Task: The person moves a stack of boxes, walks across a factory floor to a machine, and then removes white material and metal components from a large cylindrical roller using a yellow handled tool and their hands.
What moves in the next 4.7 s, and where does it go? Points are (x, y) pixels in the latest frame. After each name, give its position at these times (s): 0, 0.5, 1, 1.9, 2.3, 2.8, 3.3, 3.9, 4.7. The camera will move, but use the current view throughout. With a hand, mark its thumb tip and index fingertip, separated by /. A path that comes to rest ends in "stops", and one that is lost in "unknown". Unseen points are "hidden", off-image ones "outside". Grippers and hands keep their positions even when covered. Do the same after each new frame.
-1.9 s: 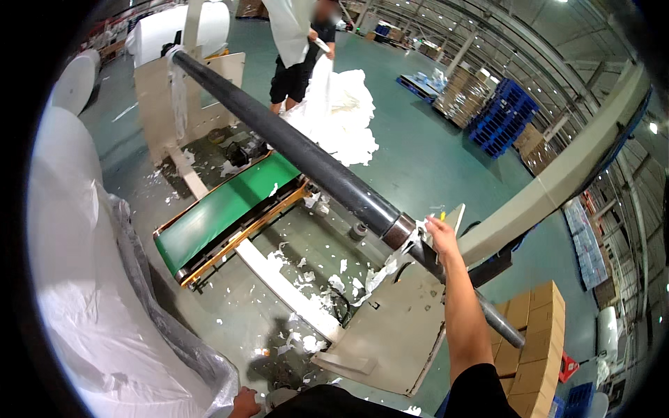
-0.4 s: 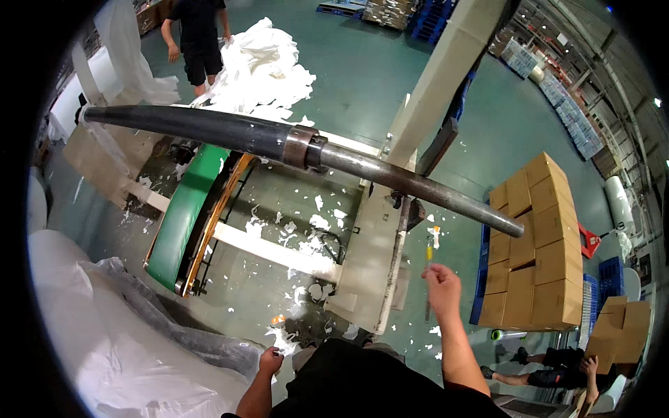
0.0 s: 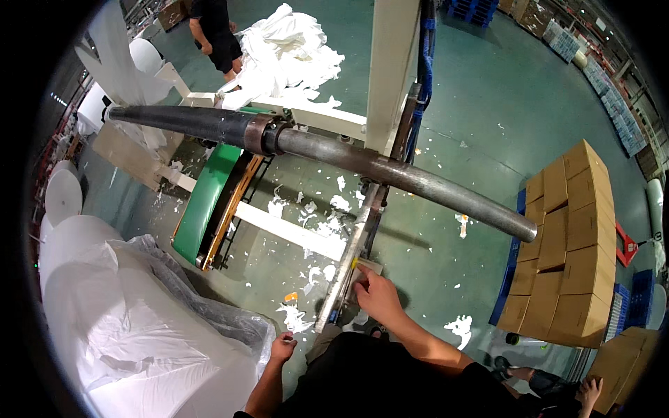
long black core tube: (188, 121) (189, 119) (215, 123) (272, 190) (306, 238) (316, 229) (311, 223) (281, 234) (219, 221)
metal collar chuck: (263, 135) (263, 135) (263, 135) (263, 135) (263, 135) (263, 135) (263, 135) (394, 266) (431, 258)
long steel shaft: (402, 176) (402, 176) (427, 199) (496, 295) (508, 312) (500, 315) stops
left hand: (294, 341)/(290, 334) (210, 140)/(223, 142) (232, 136)/(253, 133) (336, 238)/(359, 220) (395, 296)/(410, 294) (371, 282)/(381, 253) (369, 283)/(379, 254) (372, 280)/(387, 255) (386, 268)/(395, 245)
right hand: (360, 286)/(361, 266) (452, 280)/(452, 273) (530, 242)/(529, 231) (532, 308)/(534, 293) (516, 312)/(527, 294) (519, 312)/(521, 302) (513, 297)/(510, 285) (466, 304)/(453, 259) (465, 294)/(448, 255)

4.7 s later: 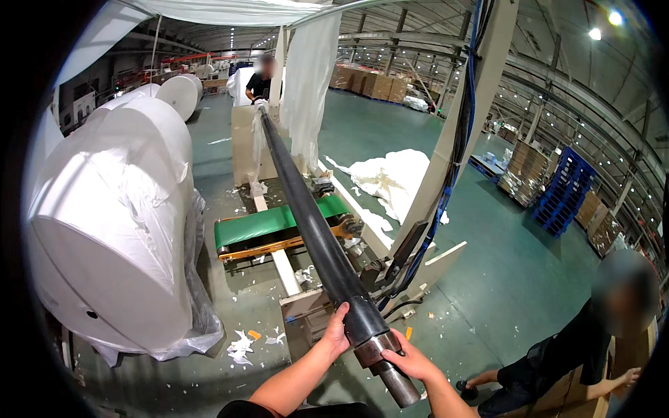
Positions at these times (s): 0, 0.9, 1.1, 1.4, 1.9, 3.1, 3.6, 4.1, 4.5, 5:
long black core tube: (301, 204) (290, 199) (292, 201) (306, 214) (315, 225) (316, 222) (311, 219) stops
metal collar chuck: (378, 351) (384, 350) (386, 353) (393, 365) stops
right hand: (382, 353)/(388, 330) (386, 368)/(398, 332) (388, 356)/(395, 337) (394, 364)/(397, 350) (389, 366)/(393, 352) (388, 370)/(396, 355) (395, 370)/(399, 354) stops

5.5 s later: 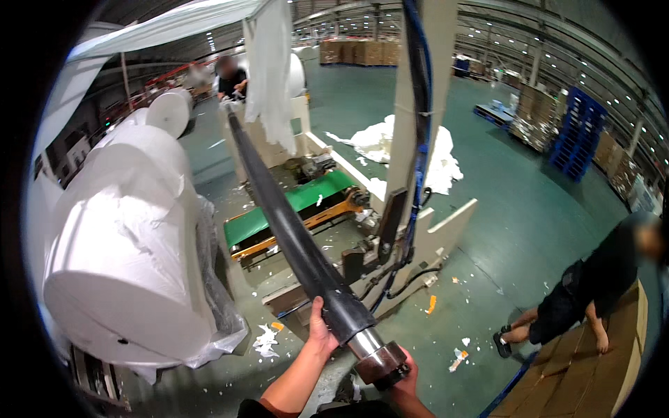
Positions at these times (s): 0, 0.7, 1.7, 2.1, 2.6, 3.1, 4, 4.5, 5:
long black core tube: (277, 212) (285, 208) (289, 211) (290, 214) (288, 225) (274, 216) (272, 212) (276, 210) (287, 213)
metal collar chuck: (379, 362) (369, 358) (368, 357) (369, 359) (373, 361) (384, 364) (386, 363) (393, 363) (395, 360)
left hand: (316, 297)/(344, 295) (309, 294)/(333, 287) (311, 293)/(332, 287) (311, 294)/(332, 287) (311, 294)/(334, 291) (320, 297)/(348, 296) (321, 297)/(349, 296) (333, 297)/(347, 294) (338, 293)/(350, 292)
right hand: (379, 367)/(391, 347) (373, 363)/(383, 343) (374, 361)/(382, 343) (373, 362)/(382, 343) (382, 363)/(387, 345) (397, 358)/(396, 347) (398, 357)/(397, 347) (406, 357)/(400, 350) (411, 358)/(400, 351)

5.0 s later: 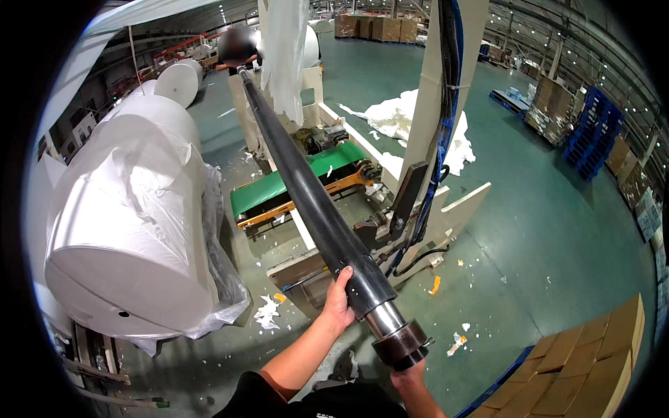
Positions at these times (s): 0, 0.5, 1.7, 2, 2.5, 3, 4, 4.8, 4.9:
long black core tube: (300, 180) (304, 180) (286, 178) (289, 176) (287, 175) (289, 174) (293, 172) stops
left hand: (349, 267)/(360, 267) (353, 268)/(360, 267) (327, 281)/(357, 274) (322, 279)/(359, 274) (325, 275)/(358, 271) unknown

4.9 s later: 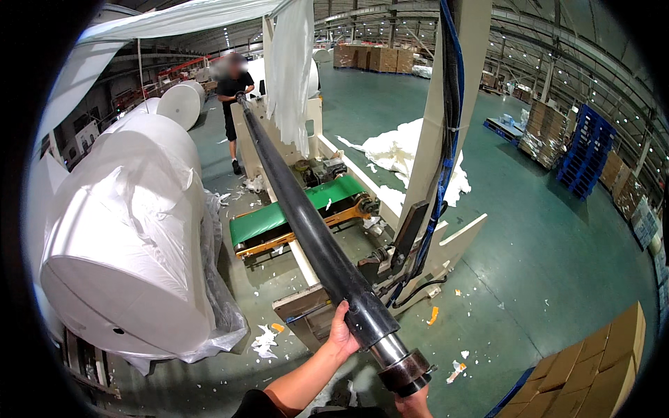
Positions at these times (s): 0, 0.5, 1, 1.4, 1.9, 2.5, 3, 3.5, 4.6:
long black core tube: (297, 206) (294, 204) (298, 219) (300, 219) (321, 263) (362, 309) (355, 305) (351, 309) (446, 368)
metal collar chuck: (403, 370) (394, 374) (399, 371) (395, 361) (430, 413) outside (496, 400) (522, 352) (547, 312)
left hand: (345, 301)/(369, 299) (345, 301)/(370, 298) (346, 301)/(369, 299) (352, 308)/(370, 308) (393, 373)/(403, 368) (463, 416)/(458, 409) (426, 346)/(422, 342) (457, 327)/(435, 325) (484, 404)/(472, 413)
right hand: (413, 367)/(408, 358) (408, 367)/(399, 358) (415, 366)/(406, 359) (404, 362)/(404, 353) (447, 407)/(435, 399) outside (502, 386)/(496, 386) (512, 359)/(511, 351) (544, 320)/(543, 315)

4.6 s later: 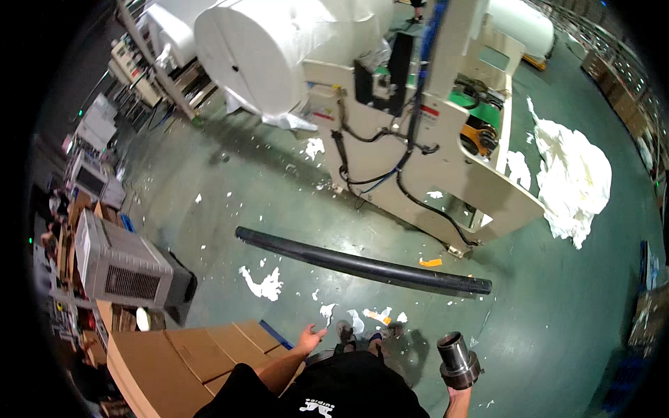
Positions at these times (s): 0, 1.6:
metal collar chuck: (459, 363) (337, 231)
left hand: (325, 330)/(315, 324) (308, 242)/(295, 224)
right hand: (447, 363)/(453, 357) (350, 224)/(344, 220)

